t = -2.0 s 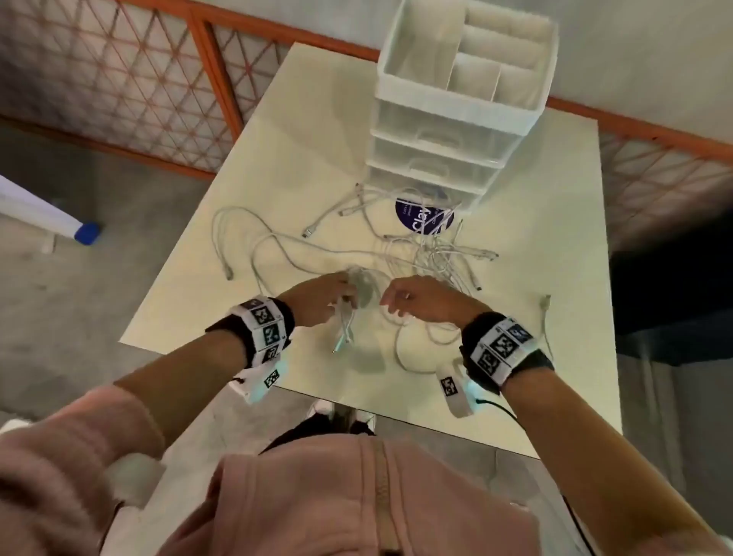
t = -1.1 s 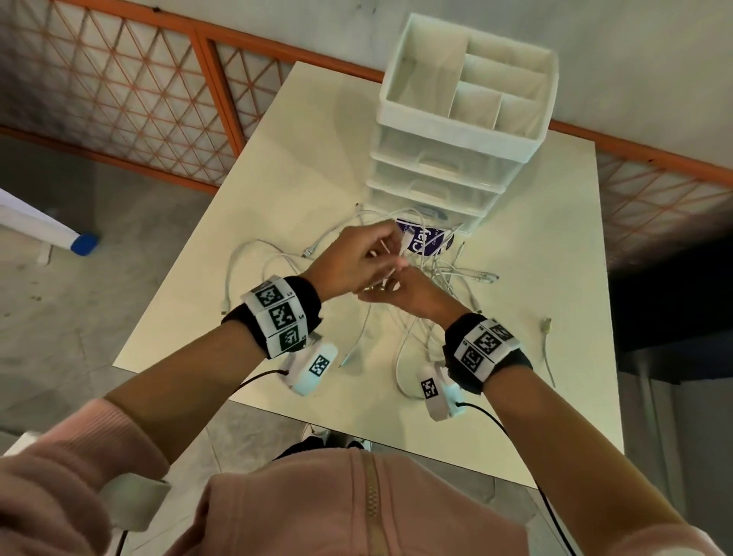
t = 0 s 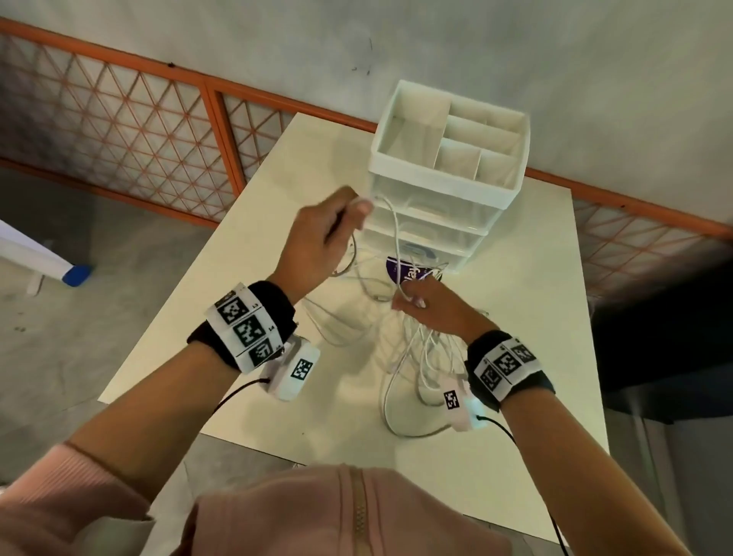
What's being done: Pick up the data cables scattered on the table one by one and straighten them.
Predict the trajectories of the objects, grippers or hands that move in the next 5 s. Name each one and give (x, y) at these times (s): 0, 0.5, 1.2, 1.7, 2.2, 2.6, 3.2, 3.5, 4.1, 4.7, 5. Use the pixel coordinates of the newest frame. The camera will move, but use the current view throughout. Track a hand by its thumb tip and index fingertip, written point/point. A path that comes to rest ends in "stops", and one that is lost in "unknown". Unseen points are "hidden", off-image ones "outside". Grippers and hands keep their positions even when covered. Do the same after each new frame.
bunch of white data cables: (403, 304) (412, 304) (415, 312) (420, 316) (420, 323) (417, 322) (418, 333) (422, 329) (417, 306) (415, 305) (407, 301)
left hand: (368, 198)/(357, 225) (319, 275)/(284, 275) (366, 202)/(353, 209) (330, 237)/(315, 241) (312, 229)/(294, 241) (321, 229)/(303, 239) (378, 265)/(360, 263) (381, 268)/(361, 272) (398, 248)/(402, 260) (405, 228)/(415, 233) (407, 176)/(418, 197)
right hand: (397, 305)/(395, 311) (490, 246)/(480, 255) (442, 312)/(443, 313) (527, 263)/(520, 268) (499, 283)/(498, 291) (508, 302)/(503, 318) (464, 382)/(454, 373) (486, 345)/(470, 351) (421, 253)/(425, 243) (405, 246)/(420, 231) (364, 263)/(371, 226)

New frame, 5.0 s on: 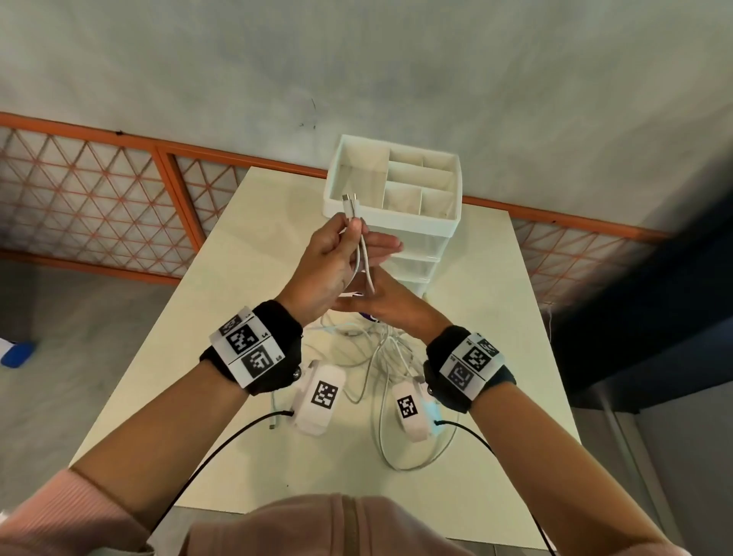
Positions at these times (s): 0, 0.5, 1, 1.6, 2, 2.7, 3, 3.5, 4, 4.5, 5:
bunch of white data cables: (372, 332) (366, 333) (377, 338) (384, 327) (385, 328) (386, 346) (383, 342) (386, 325) (390, 345) (398, 329) (384, 347)
left hand: (356, 220)/(368, 238) (266, 186)/(270, 205) (358, 290)/(346, 303) (284, 234)/(282, 254) (311, 304)/(291, 284) (360, 236)/(346, 253) (357, 219)/(347, 237) (268, 246)/(264, 264) (376, 286)/(378, 301) (317, 230)/(312, 247) (301, 289)/(289, 302)
right hand: (329, 302)/(331, 267) (381, 316)/(388, 325) (366, 300)/(370, 312) (412, 308)/(415, 320) (422, 269)/(423, 280) (377, 331)/(380, 334) (353, 317)/(355, 318) (419, 310)/(423, 324) (384, 291)/(386, 303) (430, 326)/(433, 335) (424, 339)/(423, 321)

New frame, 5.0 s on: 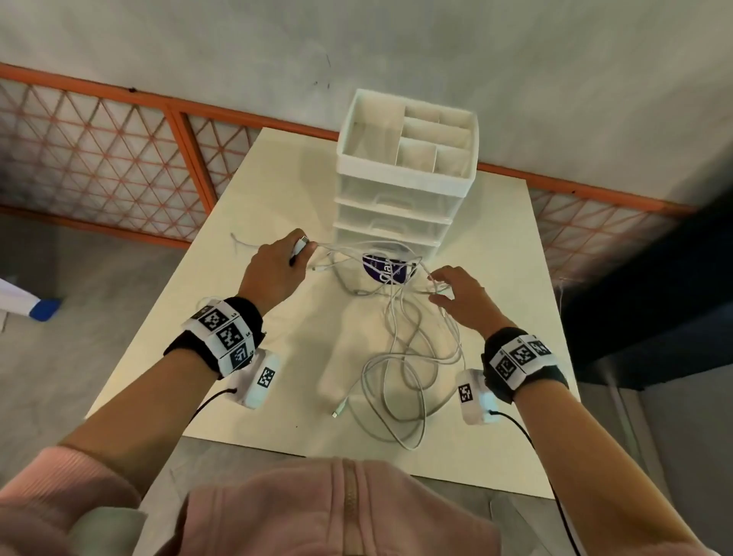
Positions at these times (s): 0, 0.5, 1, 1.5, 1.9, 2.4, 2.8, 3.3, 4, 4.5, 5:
bunch of white data cables: (392, 304) (378, 323) (377, 325) (368, 304) (356, 301) (374, 280) (382, 293) (388, 293) (380, 295) (391, 277) (392, 299)
left hand: (312, 242)/(300, 254) (319, 288)/(308, 297) (349, 296)/(332, 271) (354, 231)/(357, 257) (327, 167)/(326, 209) (340, 197)/(305, 215) (347, 287)/(320, 287) (337, 244)/(320, 260) (359, 264)/(345, 276) (275, 174)/(276, 193) (378, 285)/(381, 241)
right hand: (431, 299)/(431, 282) (345, 393)/(344, 383) (375, 311)/(380, 310) (344, 281)/(360, 264) (320, 298)/(322, 301) (375, 279)/(379, 271) (375, 287)/(372, 282) (442, 317)/(440, 314) (373, 272)/(351, 269) (404, 286)/(416, 307) (390, 243)/(389, 281)

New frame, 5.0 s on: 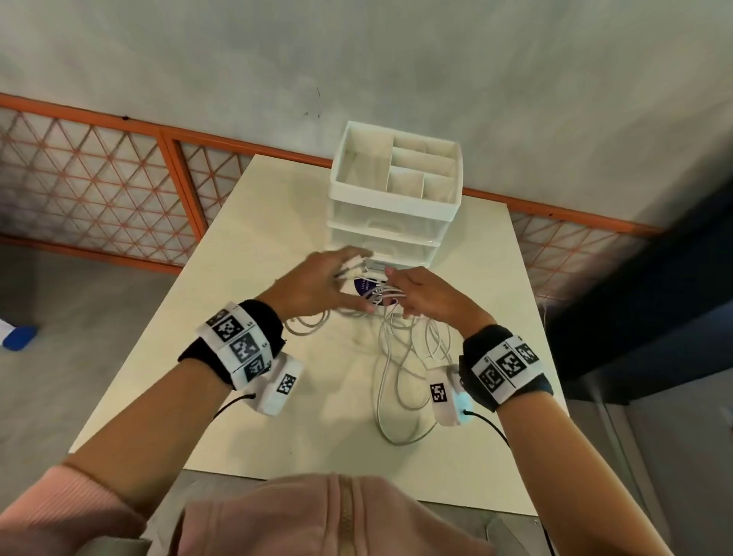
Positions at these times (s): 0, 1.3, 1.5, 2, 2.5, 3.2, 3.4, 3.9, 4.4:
bunch of white data cables: (387, 319) (393, 316) (394, 321) (393, 294) (380, 295) (380, 298) (379, 298) (372, 303) (369, 311)
left hand: (374, 305)/(376, 263) (384, 299)/(390, 245) (382, 290)/(380, 292) (327, 218)/(306, 233) (307, 227)/(287, 243) (301, 211)/(288, 226) (291, 194)/(279, 208) (276, 218)/(261, 234) (283, 232)/(269, 248)
right hand: (384, 265)/(384, 301) (390, 289)/(394, 300) (393, 300)/(393, 300) (418, 322)/(423, 322) (409, 334)/(414, 317) (427, 326)/(436, 330) (438, 330)/(442, 332) (448, 305)/(437, 312) (468, 330)/(442, 307)

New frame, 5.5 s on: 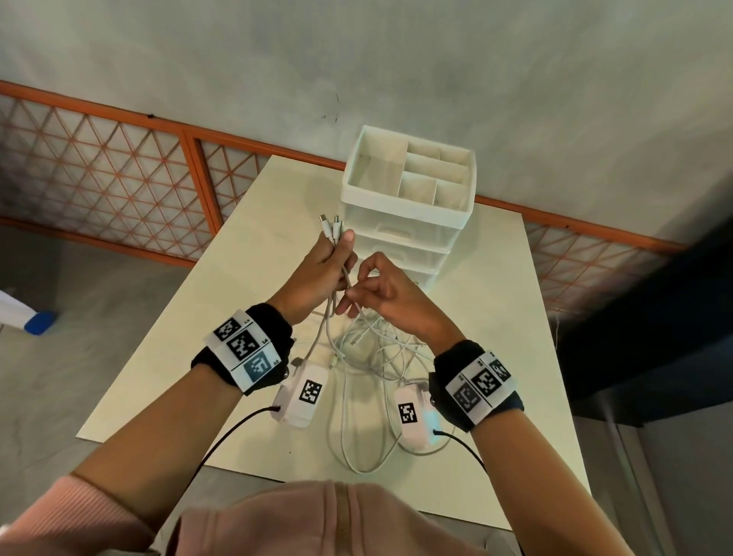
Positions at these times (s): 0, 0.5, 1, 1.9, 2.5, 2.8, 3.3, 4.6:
bunch of white data cables: (361, 338) (359, 337) (369, 332) (355, 341) (349, 332) (354, 326) (371, 323) (387, 321)
left hand: (353, 229)/(349, 258) (278, 182)/(279, 206) (374, 286)/(361, 297) (352, 225)/(351, 215) (379, 219)/(369, 241) (343, 202)/(339, 230) (369, 298)/(365, 277) (365, 267)/(357, 265)
right hand: (349, 290)/(361, 280) (412, 299)/(420, 328) (383, 256)/(388, 268) (381, 262)/(450, 165) (317, 315)/(314, 303) (336, 304)/(344, 297) (372, 283)/(374, 288) (382, 269)/(380, 270)

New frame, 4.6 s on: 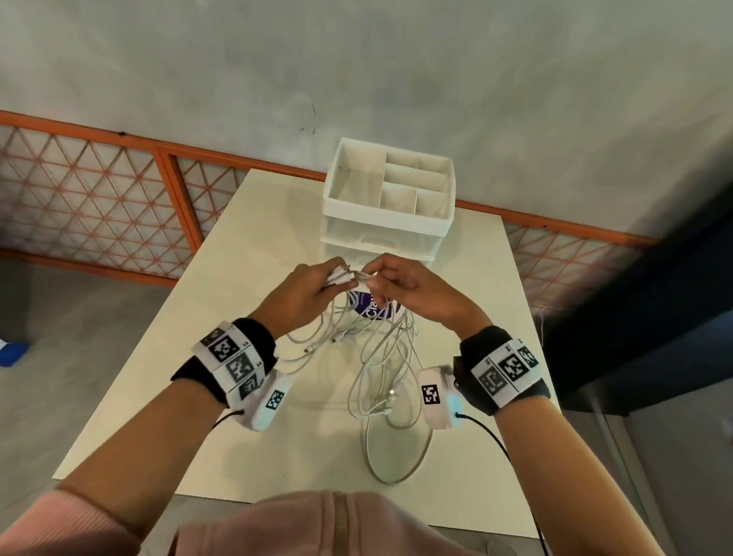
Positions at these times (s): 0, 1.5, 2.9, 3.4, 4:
bunch of white data cables: (376, 335) (372, 312) (376, 328) (373, 326) (365, 326)
left hand: (350, 281)/(342, 279) (322, 187)/(318, 184) (338, 274)/(324, 279) (342, 275)/(332, 279) (327, 255)/(315, 262)
right hand: (367, 283)/(365, 283) (387, 325)/(394, 275) (406, 316)/(397, 308) (396, 318)/(384, 306) (378, 334)/(381, 332)

